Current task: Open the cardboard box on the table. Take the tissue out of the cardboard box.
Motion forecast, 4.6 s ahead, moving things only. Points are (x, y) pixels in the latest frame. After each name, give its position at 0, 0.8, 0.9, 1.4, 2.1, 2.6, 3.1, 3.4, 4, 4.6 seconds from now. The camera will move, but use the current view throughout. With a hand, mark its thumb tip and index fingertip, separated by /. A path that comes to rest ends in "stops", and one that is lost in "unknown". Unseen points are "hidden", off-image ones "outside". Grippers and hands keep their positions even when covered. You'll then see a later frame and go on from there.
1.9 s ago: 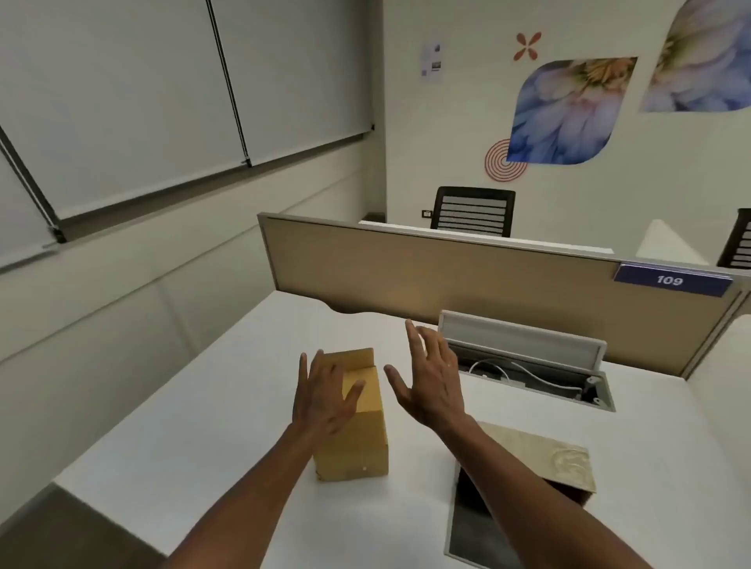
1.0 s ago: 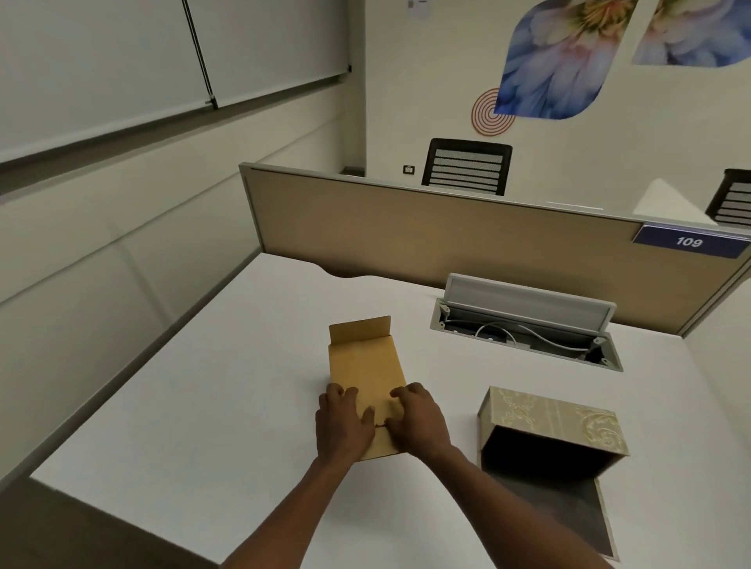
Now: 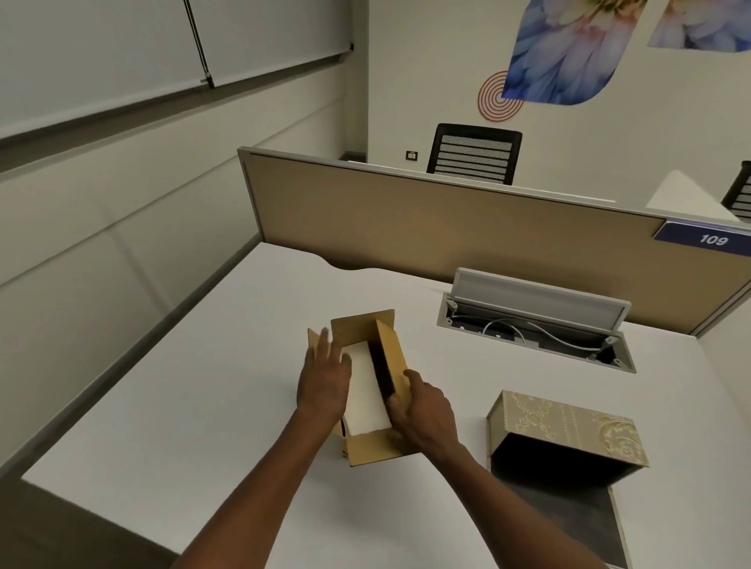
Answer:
brown cardboard box: (368, 393) (382, 397) (382, 396) (383, 400) (381, 406) (384, 406) (382, 401) (382, 401) (356, 385) (356, 385)
stack of white tissues: (363, 389) (363, 389) (363, 389) (361, 393) (359, 394) (362, 390) (369, 368) (374, 356) (402, 367) (446, 399)
left hand: (337, 385)/(345, 349) (369, 389)/(354, 333) (371, 368)/(354, 331) (348, 348)/(351, 331) (349, 350)/(350, 332) (351, 350)/(350, 331) (328, 334)/(331, 330) (334, 335)/(332, 325) (399, 352)/(382, 330) (454, 378)/(443, 362)
right hand: (391, 391)/(406, 371) (396, 390)/(399, 392) (376, 378)/(387, 386) (356, 368)/(377, 389) (354, 364)/(375, 388) (349, 377)/(377, 375) (365, 359)/(376, 365) (374, 348)/(375, 353) (404, 350)/(401, 354) (451, 380)/(439, 379)

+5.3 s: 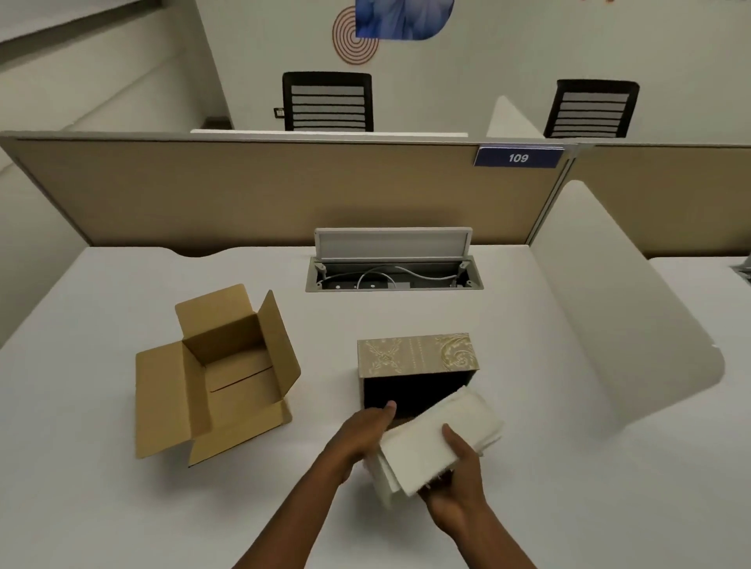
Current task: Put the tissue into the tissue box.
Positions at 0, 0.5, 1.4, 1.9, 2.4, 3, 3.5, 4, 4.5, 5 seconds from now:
stack of white tissues: (432, 443) (439, 429) (427, 422) (427, 424) (423, 427) (421, 428) (424, 418) stops
left hand: (398, 398)/(398, 417) (409, 424)/(365, 401) (394, 453)/(388, 385) (394, 455)/(388, 389) (381, 451)/(387, 395) (398, 448)/(396, 397) (397, 436)/(393, 387) (393, 443)/(383, 391) (405, 404)/(380, 389) (393, 381)/(385, 400)
right hand: (433, 431)/(428, 430) (437, 426)/(433, 424) (470, 451)/(460, 398) (457, 454)/(455, 384) (460, 456)/(441, 387) (406, 458)/(407, 393) (452, 439)/(447, 390) (449, 440)/(449, 390) (458, 398)/(460, 390) (449, 399)/(449, 407)

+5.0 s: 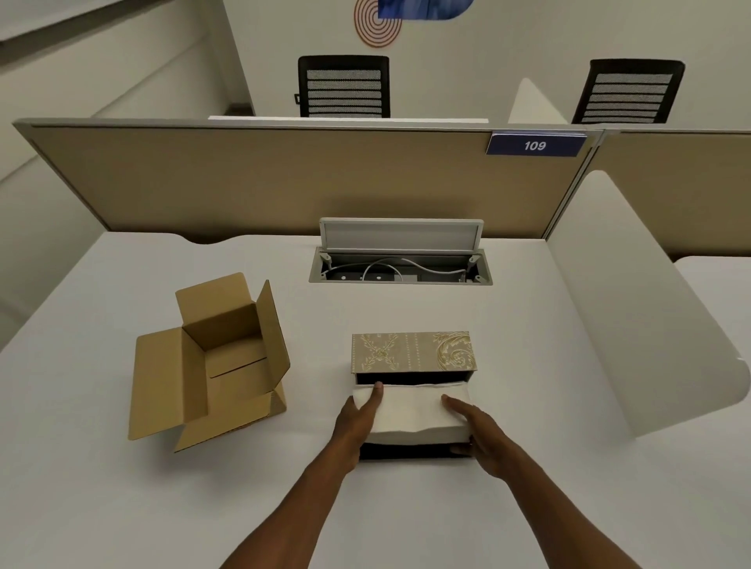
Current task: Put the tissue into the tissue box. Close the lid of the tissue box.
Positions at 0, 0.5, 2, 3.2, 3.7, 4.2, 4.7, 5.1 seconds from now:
stack of white tissues: (412, 413) (412, 413) (414, 413) (413, 412) (413, 411) (417, 411) (418, 429) (423, 434)
beige patterned tissue box: (413, 364) (413, 364) (413, 364) (413, 364) (413, 364) (412, 363) (414, 389) (415, 394)
left hand: (382, 378)/(377, 396) (371, 391)/(351, 393) (408, 419)/(408, 393) (361, 406)/(355, 401) (368, 407)/(354, 389) (394, 465)/(402, 414) (408, 481)/(405, 443) (419, 492)/(406, 443)
right hand: (441, 399)/(443, 407) (456, 396)/(463, 396) (427, 416)/(425, 391) (473, 407)/(473, 401) (471, 393)/(488, 379) (403, 377)/(408, 329) (390, 394)/(406, 370) (381, 398)/(403, 383)

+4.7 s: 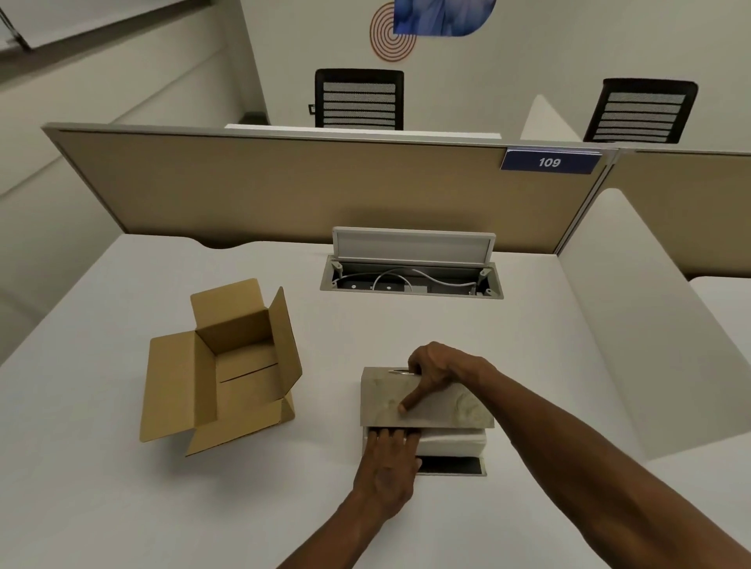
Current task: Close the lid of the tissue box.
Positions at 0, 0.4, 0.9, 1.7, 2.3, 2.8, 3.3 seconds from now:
beige patterned tissue box: (425, 401) (425, 406) (424, 419) (427, 432) stops
left hand: (416, 495)/(413, 456) (428, 508)/(415, 456) (406, 540)/(402, 490) (384, 482)/(369, 471) (373, 442)/(362, 426) stops
right hand: (400, 406)/(417, 381) (391, 409)/(413, 394) (393, 433)/(417, 401) (401, 462)/(413, 420) (451, 440)/(489, 414) (461, 437)/(484, 423) (464, 437)/(483, 427)

